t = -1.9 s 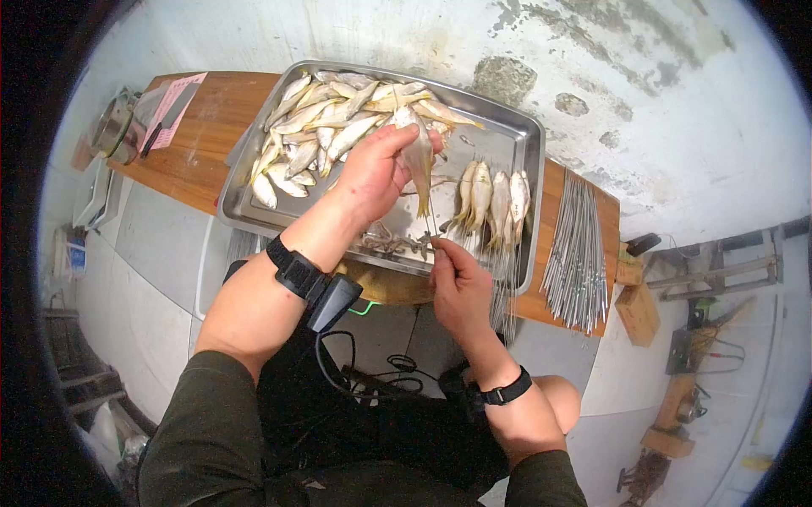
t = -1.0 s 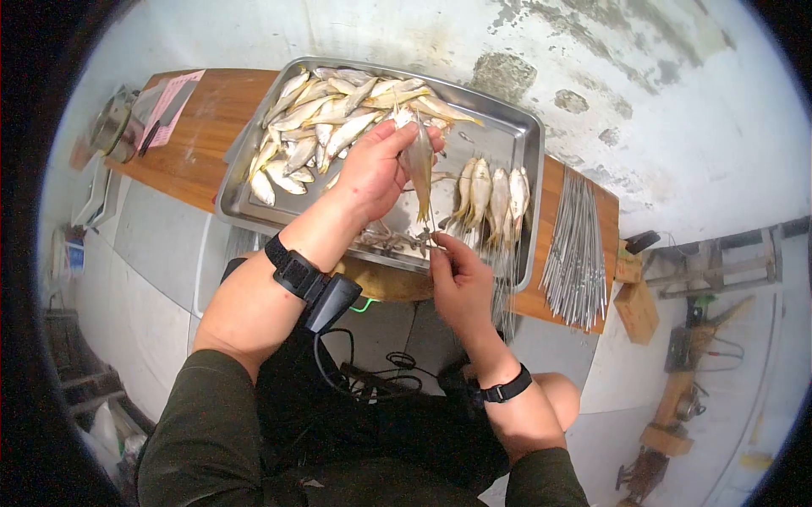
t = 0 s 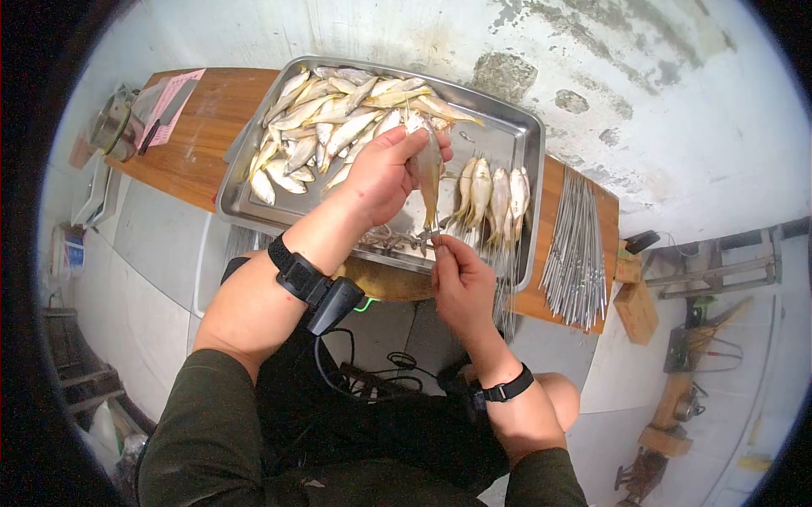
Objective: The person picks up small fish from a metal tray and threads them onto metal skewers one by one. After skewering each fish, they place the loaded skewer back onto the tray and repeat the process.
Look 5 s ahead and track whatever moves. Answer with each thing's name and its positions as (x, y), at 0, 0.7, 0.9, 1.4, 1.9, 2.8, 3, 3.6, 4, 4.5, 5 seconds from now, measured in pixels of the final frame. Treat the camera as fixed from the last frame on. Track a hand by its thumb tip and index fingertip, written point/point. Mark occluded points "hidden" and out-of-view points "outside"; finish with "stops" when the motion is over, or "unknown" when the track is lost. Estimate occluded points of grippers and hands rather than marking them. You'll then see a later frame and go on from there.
pair of metal skewers: (436, 228) (435, 236) (429, 239) (423, 239) (422, 238) (430, 238) stops
left hand: (423, 133)/(437, 137) (427, 142)/(435, 148) (427, 141)/(435, 147) (425, 139)/(436, 145) (417, 130)/(426, 129) (418, 126)/(418, 118) (402, 116)/(414, 115) stops
right hand: (439, 252)/(434, 243) (439, 247)/(441, 242) (436, 246)/(440, 243) (423, 257)/(428, 256) (421, 269)/(426, 268) (432, 267)/(435, 271) stops

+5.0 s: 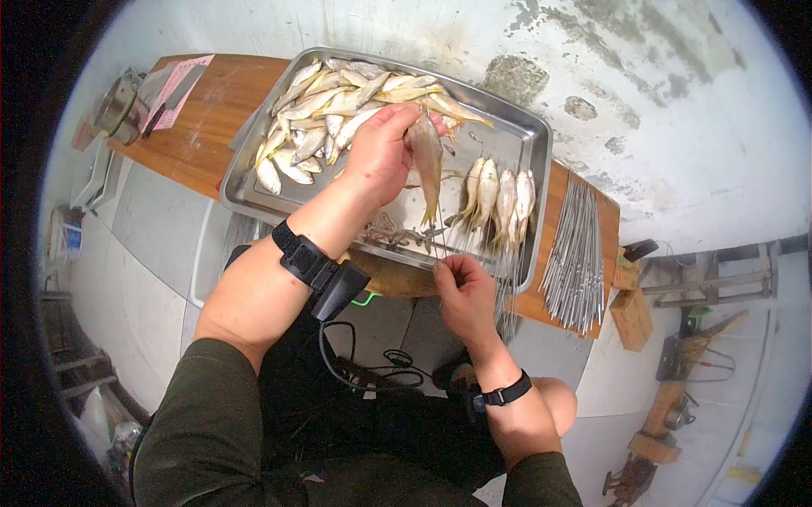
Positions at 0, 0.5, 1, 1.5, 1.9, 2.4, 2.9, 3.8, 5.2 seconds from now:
small yellowish fish: (426, 155) (427, 156) (432, 161) (436, 163) (435, 165) (436, 169) (431, 170) (499, 192) (499, 192)
pair of metal skewers: (440, 237) (441, 238) (439, 238) (442, 237) (441, 237) (436, 239) (431, 239) (494, 252) (475, 254)
left hand: (415, 108)/(427, 112) (416, 109)/(428, 114) (423, 113)/(434, 120) (427, 117)/(440, 123) (430, 119)/(444, 124) (435, 125)/(445, 131) (431, 126)/(442, 132) (428, 176)/(420, 169) (424, 190)/(422, 186)
right hand: (439, 266)/(441, 271) (439, 268)/(438, 271) (439, 259)/(436, 266) (442, 255)/(435, 263) (438, 259)/(434, 265) (436, 260)/(432, 267) (437, 256)/(429, 259) (502, 258)/(505, 240) (511, 281)/(515, 281)

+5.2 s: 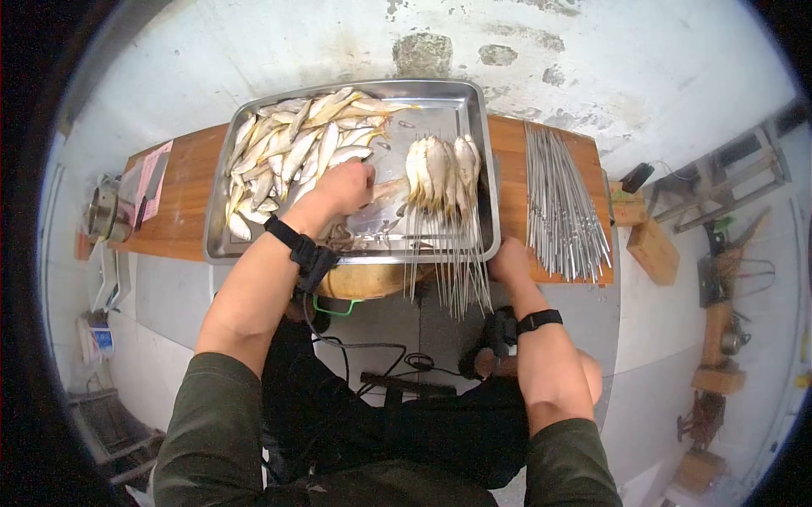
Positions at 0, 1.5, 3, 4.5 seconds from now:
small pale fish: (378, 190) (335, 157) (342, 151) (324, 133)
pair of metal skewers: hidden (443, 251) (385, 224) (385, 222)
left hand: (364, 191)/(364, 188) (336, 156)/(334, 153) (343, 151)/(341, 141) (328, 138)/(324, 124)
right hand: (492, 250)/(499, 249) (456, 271)/(457, 267) (399, 263)/(398, 263) (407, 275)/(407, 271)

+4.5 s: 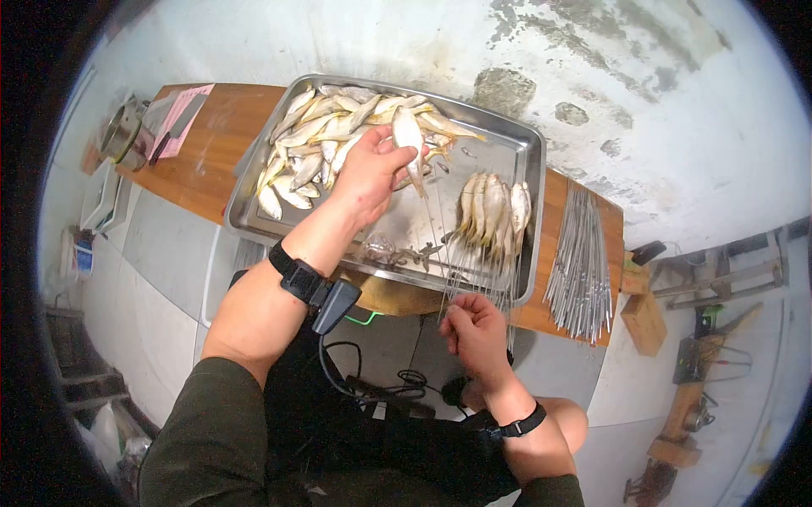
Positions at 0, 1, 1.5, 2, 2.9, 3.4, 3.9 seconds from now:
small pale fish: (409, 143) (414, 144) (412, 149) (414, 154) (415, 163) (417, 170) (418, 176)
left hand: (413, 151)/(410, 133) (420, 153)/(417, 135) (419, 153)/(418, 138) (417, 150)/(423, 140) (412, 146)/(421, 139) (408, 138)/(420, 140) (410, 141)/(424, 148)

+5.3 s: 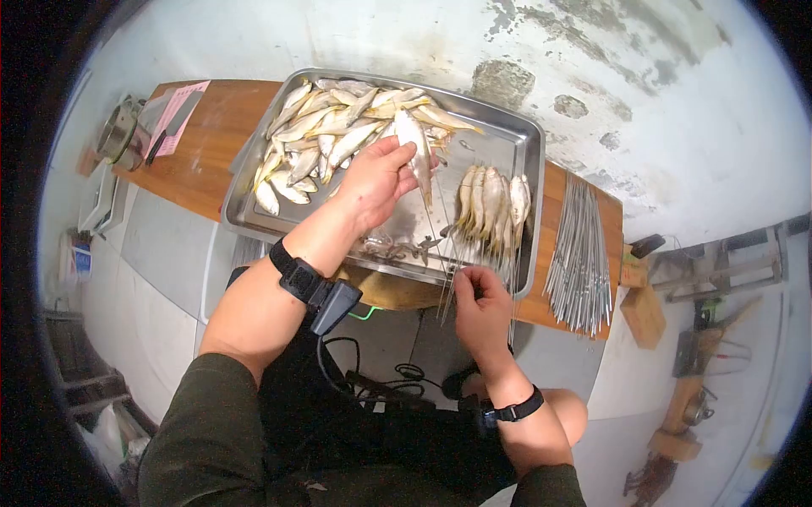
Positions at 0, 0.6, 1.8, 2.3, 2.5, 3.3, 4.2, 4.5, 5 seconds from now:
small pale fish: (414, 150) (406, 132) (402, 128) (403, 128) (405, 129) (411, 132) (411, 137) (413, 140) (411, 147)
pair of metal skewers: (443, 236) (436, 233) (432, 237) (434, 237) (435, 236) (437, 237) (426, 235) stops
right hand: (462, 276)/(463, 275) (458, 291)/(458, 273) (457, 293)/(455, 279) (457, 295)/(454, 282) (460, 294)/(457, 281) (458, 292)/(455, 279) (440, 279)/(440, 271) stops

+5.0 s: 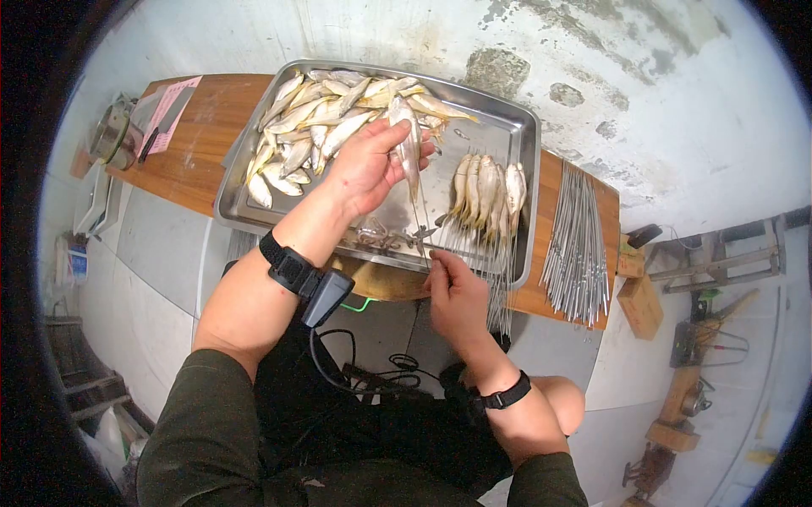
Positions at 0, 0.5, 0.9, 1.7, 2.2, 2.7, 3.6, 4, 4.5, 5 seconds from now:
small pale fish: (405, 136) (404, 142) (405, 149) (420, 172) (406, 158) (478, 180) (487, 188) stops
pair of metal skewers: (422, 224) (423, 225) (423, 226) (426, 232) (419, 227) (473, 243) (471, 250) hidden hidden hidden
small silvery fish: hidden hidden hidden hidden hidden hidden (399, 154) (396, 150) (402, 127) (396, 147)
left hand: (404, 122)/(415, 125) (403, 122)/(416, 128) (399, 117)/(411, 122) (417, 134)/(428, 145) (402, 124)/(411, 131) (385, 122)/(389, 126) (391, 145)/(400, 139) (399, 144)/(402, 137) (411, 125)/(402, 126) (399, 138)/(406, 137)
right hand: (437, 265)/(436, 256) (434, 264)/(433, 254) (436, 261)/(434, 252) (436, 247)/(432, 241) (422, 259)/(427, 244) (490, 255)/(492, 239) (543, 255)/(543, 257) (511, 274)/(518, 269) (513, 271)/(518, 273) (515, 269)/(523, 267)

